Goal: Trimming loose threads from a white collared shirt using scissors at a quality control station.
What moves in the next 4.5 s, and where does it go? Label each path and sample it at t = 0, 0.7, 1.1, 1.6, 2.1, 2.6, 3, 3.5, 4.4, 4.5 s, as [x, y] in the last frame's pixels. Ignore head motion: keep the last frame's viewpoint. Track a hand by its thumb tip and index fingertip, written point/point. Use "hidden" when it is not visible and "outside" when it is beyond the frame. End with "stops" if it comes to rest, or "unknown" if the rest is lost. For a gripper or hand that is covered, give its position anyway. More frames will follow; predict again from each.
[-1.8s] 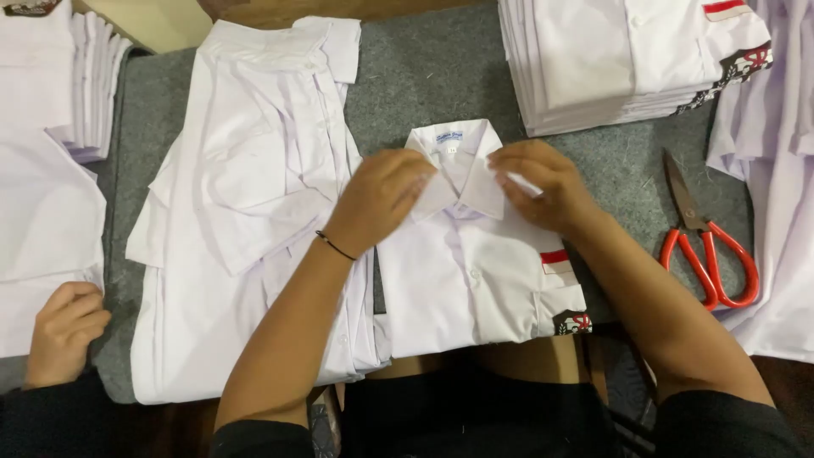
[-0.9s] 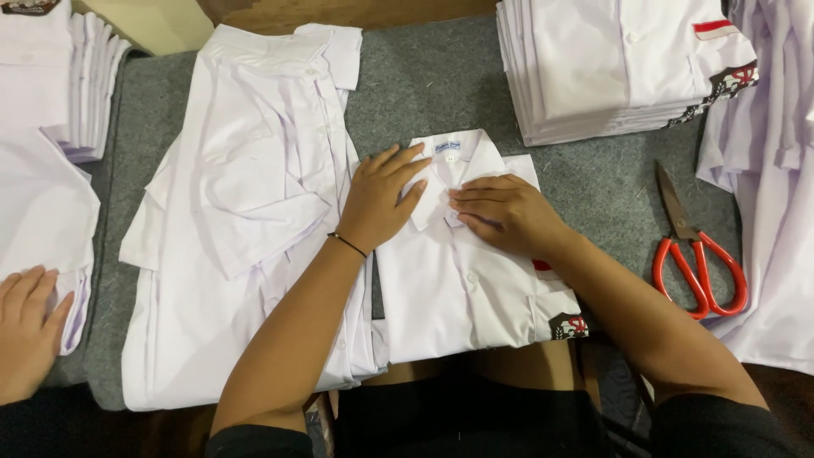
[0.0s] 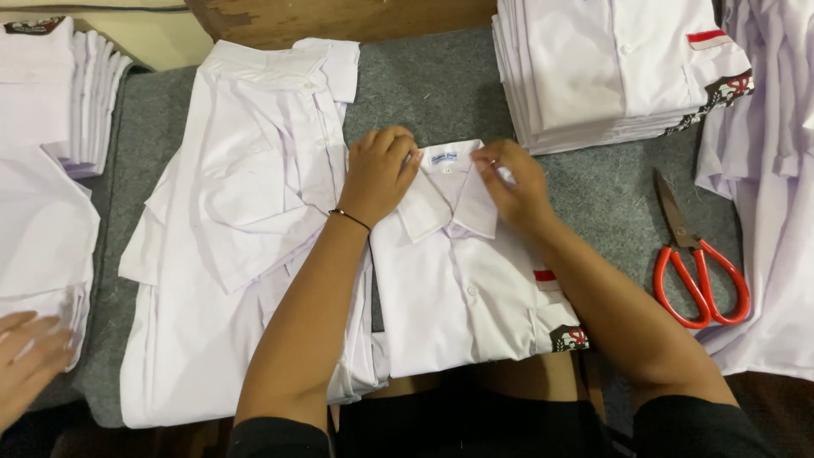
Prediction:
left hand: [418, 156]/[411, 159] [466, 225]/[459, 210] [464, 221]/[456, 210] [451, 217]/[449, 204] [444, 201]/[447, 191] [417, 169]/[407, 168] [420, 158]/[415, 150] [412, 160]/[403, 169] [407, 150]/[403, 177] [406, 149]/[400, 178]
right hand: [479, 163]/[474, 156] [475, 141]/[464, 147] [482, 139]/[471, 134] [475, 146]/[472, 144] [472, 141]/[474, 140] [456, 152]/[469, 145] [465, 138]/[480, 132] [479, 132]/[476, 127] [487, 134]/[467, 121] [489, 134]/[470, 118]

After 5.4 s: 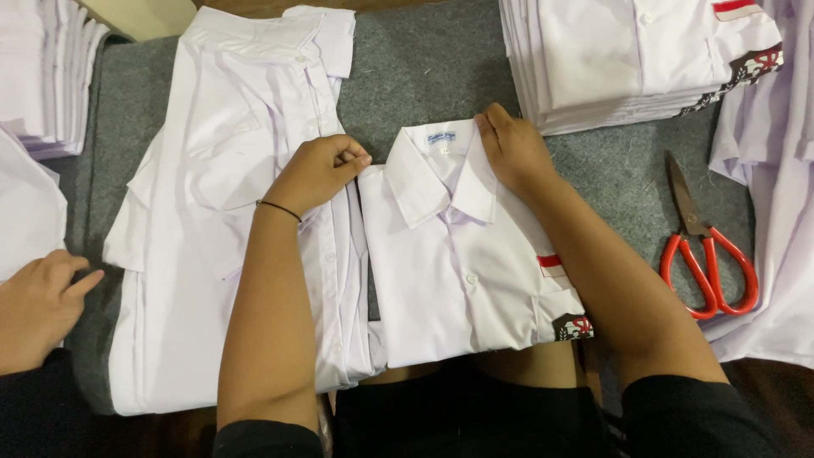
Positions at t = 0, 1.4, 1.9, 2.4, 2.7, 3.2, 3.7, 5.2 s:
left hand: [363, 163]/[365, 160] [356, 178]/[363, 167] [368, 168]/[374, 162] [368, 171]/[370, 169] [362, 163]/[368, 163] [509, 297]/[495, 245] [515, 411]/[528, 333] [427, 220]/[438, 212]
right hand: [484, 118]/[485, 131] [542, 151]/[530, 144] [535, 153]/[535, 149] [543, 150]/[539, 153] [548, 148]/[547, 155] [453, 204]/[454, 158] [452, 208]/[449, 156] [450, 208]/[448, 167]

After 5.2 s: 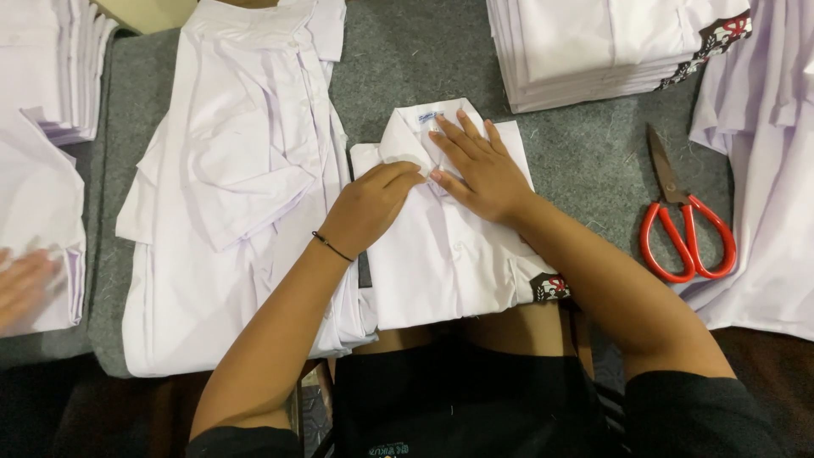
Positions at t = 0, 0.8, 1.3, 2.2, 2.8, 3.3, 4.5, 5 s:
left hand: [409, 186]/[419, 179] [425, 193]/[419, 195] [301, 138]/[313, 165] [503, 306]/[522, 256] [533, 304]/[554, 288] [545, 369]/[574, 336] [402, 143]/[383, 109] [431, 176]/[405, 127]
right hand: [432, 175]/[431, 138] [431, 175]/[432, 139] [432, 174]/[431, 138] [434, 176]/[429, 139] [433, 175]/[429, 144] [433, 178]/[427, 143] [438, 182]/[449, 122] [442, 176]/[458, 122]

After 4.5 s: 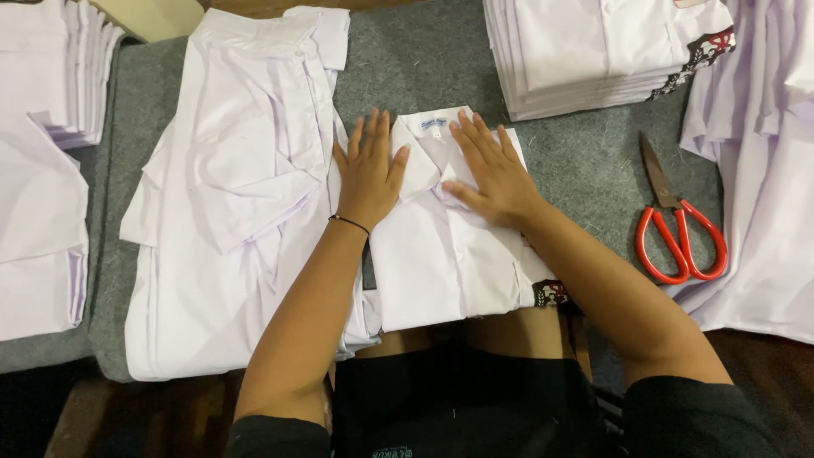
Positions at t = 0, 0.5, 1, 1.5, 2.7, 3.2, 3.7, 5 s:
left hand: [404, 148]/[386, 115] [433, 179]/[407, 133] [433, 210]/[424, 153] [463, 316]/[454, 258] [371, 224]/[382, 212] [362, 216]/[383, 207] [367, 227]/[348, 196] [377, 322]/[359, 271]
right hand: [440, 185]/[450, 128] [443, 179]/[458, 128] [447, 211]/[461, 150] [470, 303]/[469, 248] [540, 197]/[530, 188] [533, 200]/[523, 166] [531, 203]/[533, 171] [560, 294]/[559, 241]

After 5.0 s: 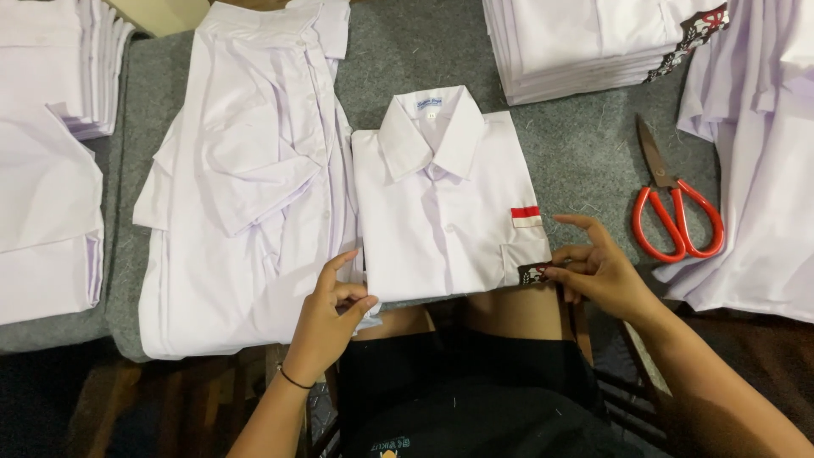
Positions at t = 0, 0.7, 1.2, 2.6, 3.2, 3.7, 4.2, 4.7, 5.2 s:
left hand: [374, 300]/[356, 251] [374, 305]/[367, 286] [441, 259]/[430, 231] [413, 153]/[408, 120] [419, 179]/[417, 131] [445, 296]/[436, 241] [373, 252]/[357, 213] [350, 209]/[347, 197] [364, 198]/[356, 188]
right hand: [552, 273]/[552, 222] [548, 280]/[548, 244] [503, 221]/[493, 197] [426, 140]/[438, 105] [427, 183]/[437, 139] [451, 291]/[451, 231] [516, 231]/[519, 199] [517, 171]/[513, 169] [528, 175]/[519, 147]

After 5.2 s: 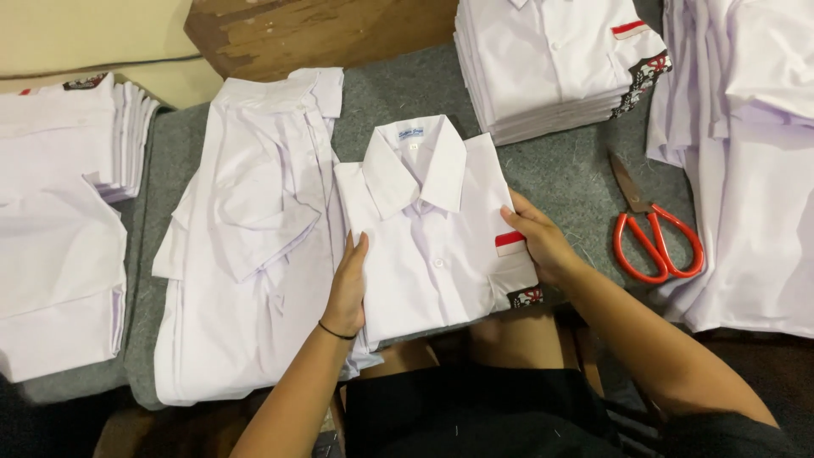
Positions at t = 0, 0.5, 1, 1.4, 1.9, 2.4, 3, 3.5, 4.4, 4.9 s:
folded white collared shirt with red patch: [431, 235] [544, 38] [566, 14] [563, 8] [563, 5] [550, 4] stops
left hand: [358, 240]/[353, 231] [442, 23]/[456, 5] outside outside [484, 11]/[460, 1] [493, 47]/[474, 19] [501, 2]/outside outside [311, 194]/[303, 172] [270, 147]/[268, 135]
right hand: [506, 210]/[496, 185] outside outside outside outside outside outside outside [362, 185]/[358, 182] [313, 118]/[318, 105]

